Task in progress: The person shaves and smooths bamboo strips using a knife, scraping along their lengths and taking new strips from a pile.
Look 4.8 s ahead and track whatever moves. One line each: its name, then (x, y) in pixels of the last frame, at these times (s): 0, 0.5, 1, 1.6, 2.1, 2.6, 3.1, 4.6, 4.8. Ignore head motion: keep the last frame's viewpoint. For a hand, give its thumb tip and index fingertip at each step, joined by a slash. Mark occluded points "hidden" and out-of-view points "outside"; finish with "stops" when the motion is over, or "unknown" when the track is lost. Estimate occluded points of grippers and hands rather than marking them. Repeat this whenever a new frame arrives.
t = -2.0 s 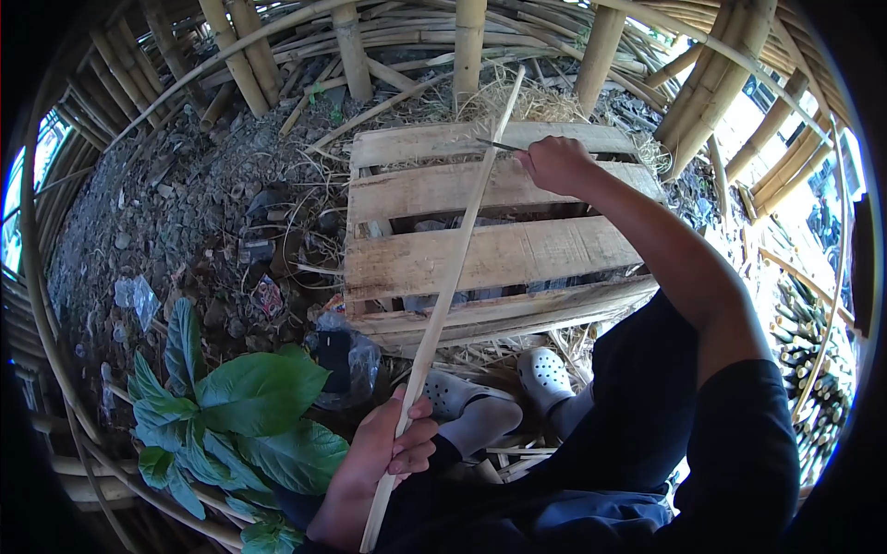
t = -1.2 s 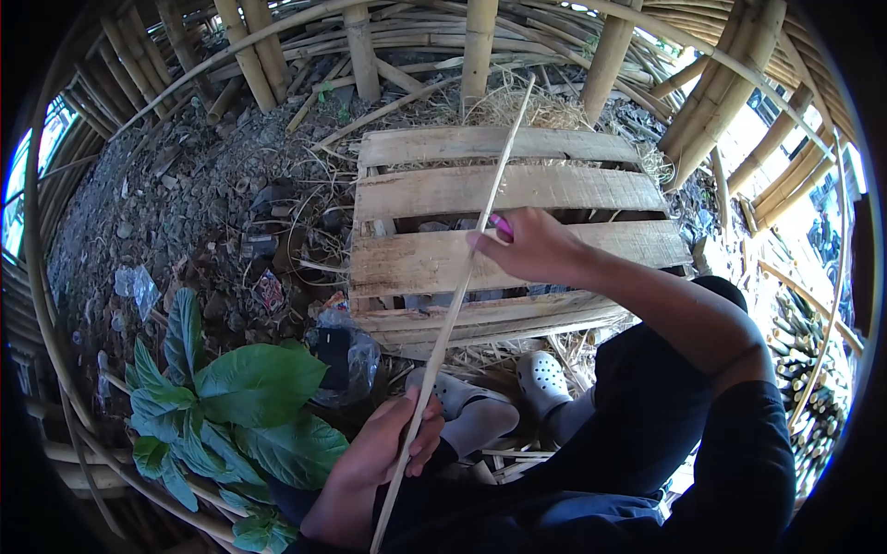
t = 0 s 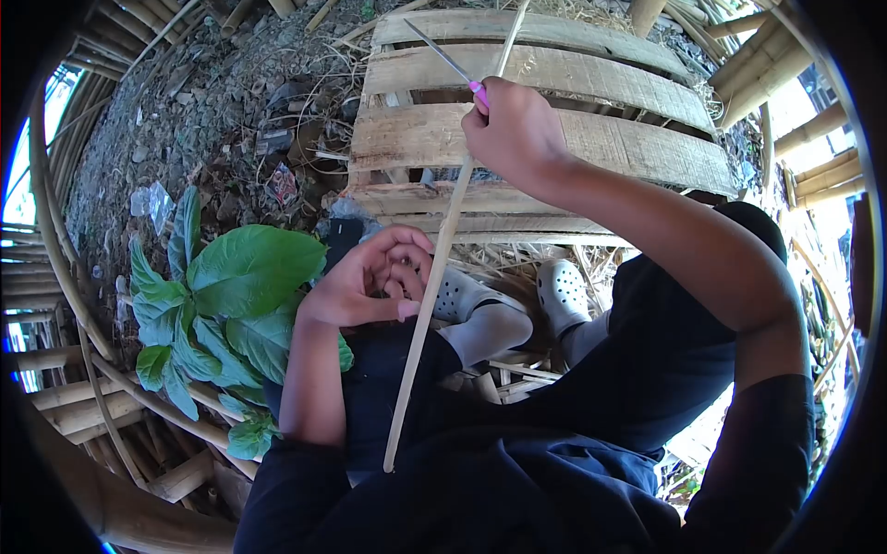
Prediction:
long pale bamboo strip: (449, 226) (420, 251) (407, 279) (402, 224) (431, 173) (434, 160) (410, 150) (449, 176) (452, 178)
pink-handled knife: (473, 86) (397, 194) (385, 262) (381, 151) (462, 136) (424, 103) (422, 198) (485, 97) (475, 125)
left hand: (409, 306)/(425, 252) (384, 262)/(438, 265) (394, 309)/(432, 283) (396, 308)/(414, 268) (417, 275)/(450, 262) (418, 241)/(438, 254) (402, 239)/(408, 278) (424, 257)/(442, 297) (429, 258)/(448, 301)
right hand: (479, 115)/(487, 115) (416, 207)/(429, 197) (427, 266)/(413, 244) (429, 154)/(425, 141) (495, 154)/(514, 130) (436, 119)/(455, 110) (422, 170)/(481, 190) (492, 98)/(519, 112) (493, 99)/(524, 104)

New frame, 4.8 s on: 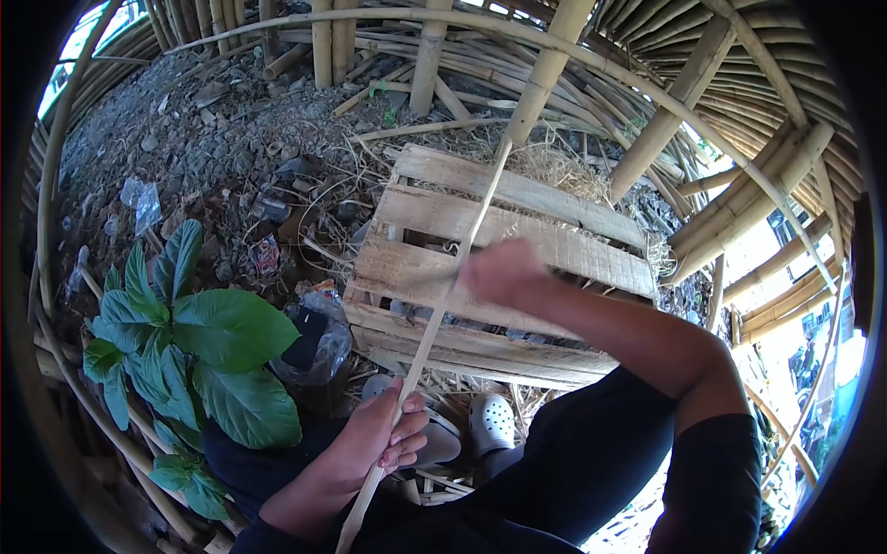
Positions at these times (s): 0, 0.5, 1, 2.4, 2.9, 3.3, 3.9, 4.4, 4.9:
long pale bamboo strip: (435, 321) (442, 333) (436, 336) (440, 333) (445, 341) (448, 340) (448, 336) (448, 332) (459, 314)
pink-handled knife: (457, 274) (464, 272) (472, 266) (459, 310) (464, 312) (521, 230) (511, 230) (515, 207) (526, 210)
left hand: (402, 376)/(412, 412) (409, 382)/(416, 417) (416, 395)/(412, 410) (419, 393)/(413, 412) (425, 399)/(420, 417) (423, 404)/(420, 420) (422, 398)/(418, 416) (419, 404)/(413, 422) (417, 396)/(415, 420)
right hand: (478, 257)/(500, 266) (483, 260)/(504, 267) (478, 279)/(500, 291) (479, 285)/(502, 297) (477, 289)/(504, 294) (523, 231)/(541, 249) (516, 227)/(532, 246) (521, 210)/(536, 227) (530, 203)/(544, 217)

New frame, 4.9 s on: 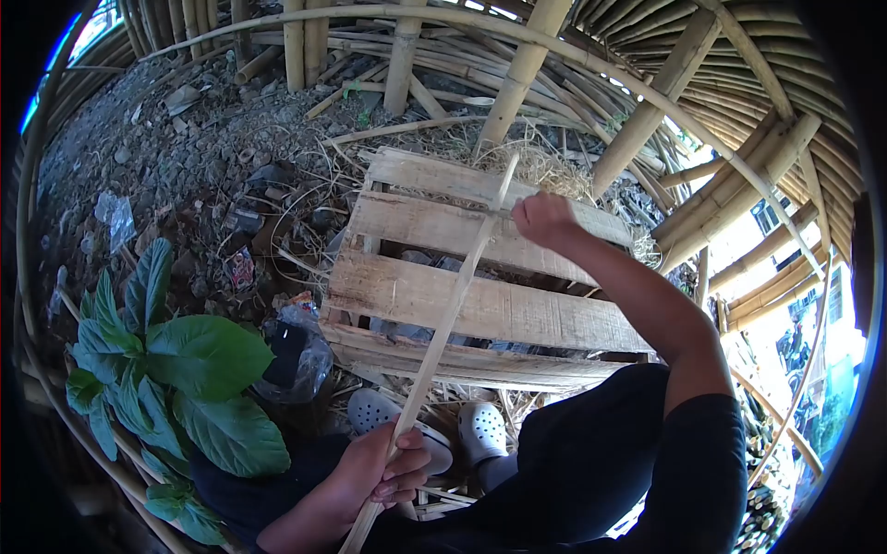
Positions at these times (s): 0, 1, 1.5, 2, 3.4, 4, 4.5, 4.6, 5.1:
long pale bamboo strip: (443, 332) (451, 311) (413, 309) (396, 309) (324, 298) (315, 301) (308, 298) (305, 296) (318, 301)
pink-handled knife: (509, 213) (512, 204) (543, 165) (484, 210) (409, 252) (538, 119) (420, 255) (415, 283) (457, 270)
left hand: (403, 421)/(404, 448) (391, 425)/(396, 461) (369, 423)/(369, 446) (359, 427)/(357, 448) (298, 412)/(301, 439) (292, 412)/(294, 442) (286, 415)/(289, 444) (284, 415)/(288, 443) (297, 412)/(297, 445)
right hand: (513, 205)/(527, 219) (525, 192)/(536, 201) (539, 165)/(557, 188) (479, 240)/(492, 233) (407, 297)/(420, 284) (503, 136)/(523, 150) (425, 262)/(441, 280) (420, 279)/(437, 294) (466, 277)/(484, 276)

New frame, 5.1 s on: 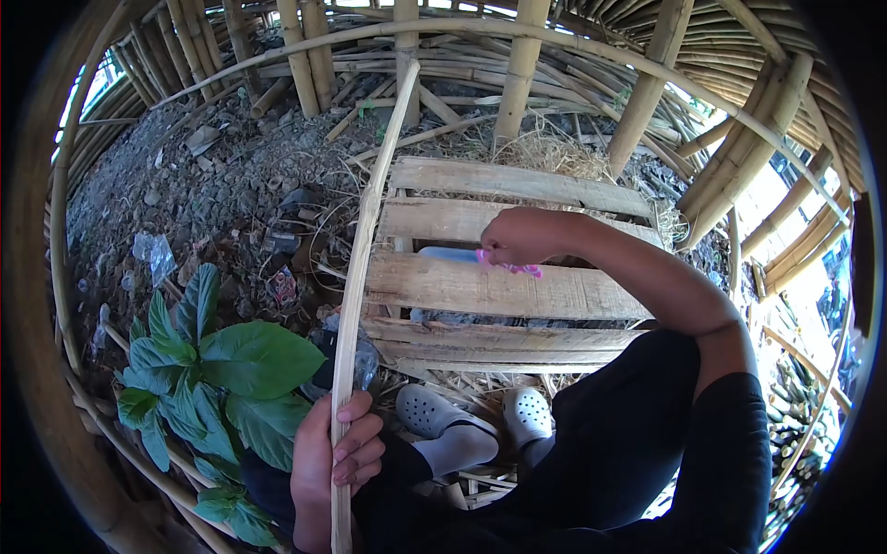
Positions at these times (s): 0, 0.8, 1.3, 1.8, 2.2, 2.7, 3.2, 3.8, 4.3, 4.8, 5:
long pale bamboo strip: (353, 291) (374, 295) (377, 299) (387, 302) (387, 302) (387, 302) (374, 296) (355, 290) (341, 289) (337, 291) (314, 290)
pink-handled knife: (480, 256) (476, 284) (504, 272) (507, 224) (535, 206) (532, 211) (478, 198) (442, 186) (460, 201) (393, 226) (410, 209)
left hand: (341, 392)/(340, 419) (355, 391)/(358, 415) (358, 393)/(360, 419) (368, 393)/(370, 420) unknown
right hand: (489, 261)/(506, 260) (487, 285)/(486, 275) (518, 275)/(516, 268) (518, 228)/(519, 223) (537, 212)/(544, 205) (542, 216)/(553, 209) (488, 200)/(497, 200) (450, 187)/(453, 181) (458, 195)/(469, 203) (392, 218)/(401, 231) (405, 201)/(418, 214)

